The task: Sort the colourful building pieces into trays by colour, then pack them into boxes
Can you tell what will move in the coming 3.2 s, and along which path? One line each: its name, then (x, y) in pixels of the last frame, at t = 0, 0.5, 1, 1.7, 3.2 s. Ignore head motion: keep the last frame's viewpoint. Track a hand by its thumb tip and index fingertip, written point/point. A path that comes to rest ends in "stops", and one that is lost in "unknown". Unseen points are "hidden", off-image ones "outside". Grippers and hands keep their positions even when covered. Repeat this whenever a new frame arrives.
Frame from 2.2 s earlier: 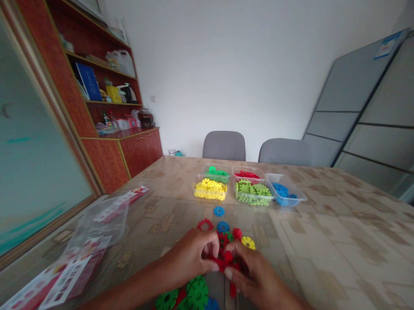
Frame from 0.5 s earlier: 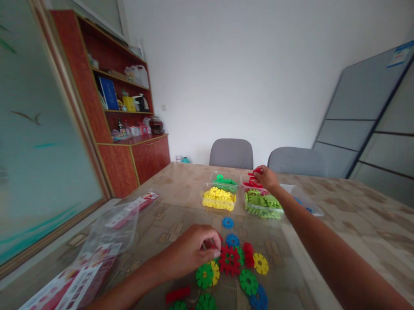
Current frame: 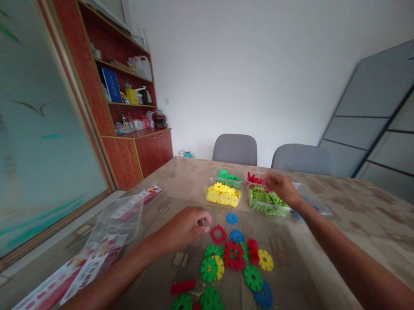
red square frame piece: (219, 234) (219, 234) (220, 249) stops
small red cube: (252, 246) (252, 246) (259, 250) (263, 245) (263, 245)
small red cube: (254, 257) (254, 257) (266, 254) hidden (271, 259)
green snowflake disc: (209, 269) (209, 269) (209, 269) (207, 277) (190, 292)
green snowflake disc: (211, 300) (211, 300) (211, 300) (211, 300) (213, 309)
left hand: (206, 230)/(211, 227) (220, 251)/(228, 240) (219, 256)/(230, 241) (204, 294)/(216, 267) (188, 292)/(191, 287)
right hand: (263, 178)/(260, 182) (257, 270)/(248, 246) (259, 256)/(258, 260) (261, 299)/(246, 275) outside/(206, 297)

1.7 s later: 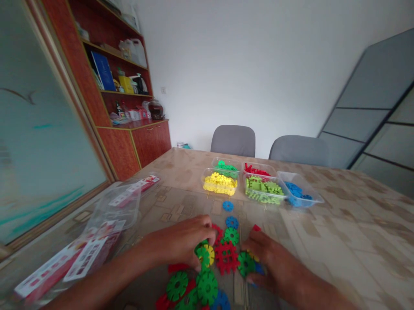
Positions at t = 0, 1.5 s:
green snowflake disc: (202, 257) (185, 269)
left hand: (199, 271)/(211, 248) (184, 270)/(187, 265)
right hand: (252, 276)/(240, 256) outside/(201, 275)

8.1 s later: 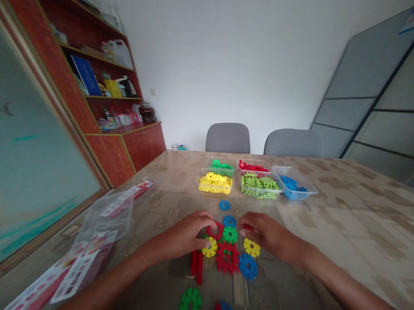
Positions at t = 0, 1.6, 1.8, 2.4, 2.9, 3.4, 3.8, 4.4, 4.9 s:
red plastic bar: (193, 263) (188, 266) (191, 267) (196, 254) (208, 249) (221, 245) (235, 210) hidden hidden
large red toothed square: (227, 257) (227, 257) (227, 257) (232, 275) (224, 263) (232, 273) (242, 222) (258, 165) hidden
left hand: (208, 245)/(220, 234) (182, 259)/(190, 257) (184, 268)/(190, 264) (191, 260)/(193, 259) (217, 274)/(215, 248) (221, 267)/(217, 244) (220, 235)/(220, 224) (215, 236)/(221, 227) (205, 236)/(213, 227)
right hand: (242, 230)/(242, 235) outside outside (237, 295)/(232, 271) (229, 263)/(222, 257) (226, 264)/(226, 262) (240, 215)/(239, 214) (256, 160)/(256, 158) (263, 160)/(262, 160)

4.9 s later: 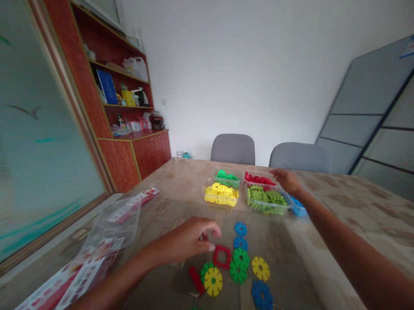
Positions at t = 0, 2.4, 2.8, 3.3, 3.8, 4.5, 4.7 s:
blue snowflake disc: (240, 244) (240, 244) (240, 244) (240, 244) (240, 244) (244, 237) (244, 238)
blue snowflake disc: (262, 294) (262, 294) (263, 295) (261, 266) (247, 239) stops
blue snowflake disc: outside outside outside outside (229, 292) (228, 254) (228, 251)
left hand: (211, 250)/(220, 241) outside outside/(208, 289) outside outside (219, 251)/(225, 251) (220, 248)/(223, 248)
right hand: (269, 173)/(268, 173) (264, 280)/(256, 272) (271, 309)/(257, 289) (260, 267)/(258, 262) (250, 249)/(240, 239) (244, 236)/(242, 231) (244, 241)/(242, 231)

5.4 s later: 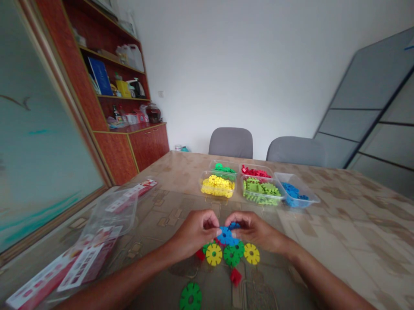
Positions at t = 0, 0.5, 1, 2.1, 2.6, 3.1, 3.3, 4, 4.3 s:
red plastic bar: (200, 255) (200, 255) (200, 255) (200, 255) (200, 255) (200, 255) (200, 255) (201, 250) (204, 244)
red square frame piece: (222, 235) (222, 235) (222, 235) (222, 235) (222, 235) (222, 235) (222, 235) (228, 241) (245, 265)
yellow snowflake disc: (252, 254) (252, 254) (252, 254) (253, 253) (225, 228) hidden hidden hidden hidden
yellow snowflake disc: (214, 254) (214, 254) (214, 254) (222, 242) (223, 228) hidden hidden hidden hidden
blue snowflake disc: (234, 227) (244, 212) hidden hidden hidden hidden hidden hidden hidden
blue snowflake disc: (233, 231) (243, 215) hidden hidden hidden hidden hidden hidden hidden
blue snowflake disc: (234, 228) (244, 213) hidden hidden hidden hidden hidden hidden hidden
blue snowflake disc: (226, 236) (239, 217) hidden hidden hidden hidden hidden hidden hidden
left hand: (220, 232)/(217, 232) (219, 225)/(219, 225) (203, 232)/(208, 233) (221, 244)/(218, 240) (219, 229)/(216, 222) (211, 172)/(209, 173) (208, 191)/(211, 188) (201, 255)/(201, 254) (202, 248)/(205, 248)
right hand: (231, 235)/(227, 229) (244, 213)/(243, 212) (306, 187)/(303, 186) (256, 251)/(255, 246) (238, 222)/(241, 223) (242, 222)/(244, 224) (243, 223)/(245, 225) (228, 237)/(226, 233) (240, 261)/(233, 255)

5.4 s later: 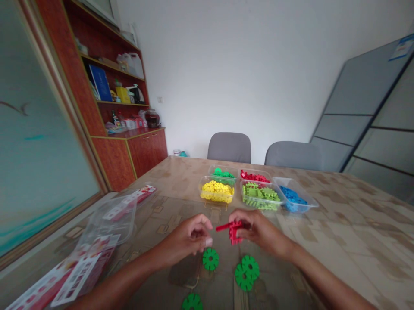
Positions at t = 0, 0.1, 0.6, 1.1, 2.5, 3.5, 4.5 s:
red plastic bar: (224, 227) (233, 203) hidden hidden hidden hidden hidden
red square frame piece: (235, 232) (243, 208) hidden hidden hidden hidden hidden
green snowflake disc: (192, 302) (192, 302) (192, 302) (192, 302) (202, 296) (223, 269) hidden
green snowflake disc: (210, 259) (210, 259) (210, 259) (211, 259) (202, 292) (221, 260) hidden
green snowflake disc: (250, 267) (250, 267) (250, 267) (249, 267) (246, 282) (226, 259) hidden
green snowflake disc: (244, 277) (244, 277) (244, 277) (244, 277) (243, 287) (224, 264) hidden
left hand: (213, 243)/(210, 235) (211, 241)/(211, 232) (207, 239)/(208, 238) (209, 258)/(215, 245) (195, 304)/(203, 287) (216, 274)/(216, 266) unknown
right hand: (232, 232)/(232, 230) (238, 207)/(239, 206) (254, 166)/(254, 163) (253, 266)/(245, 254) (251, 291)/(248, 277) (223, 270)/(230, 259) (234, 244)/(234, 246)

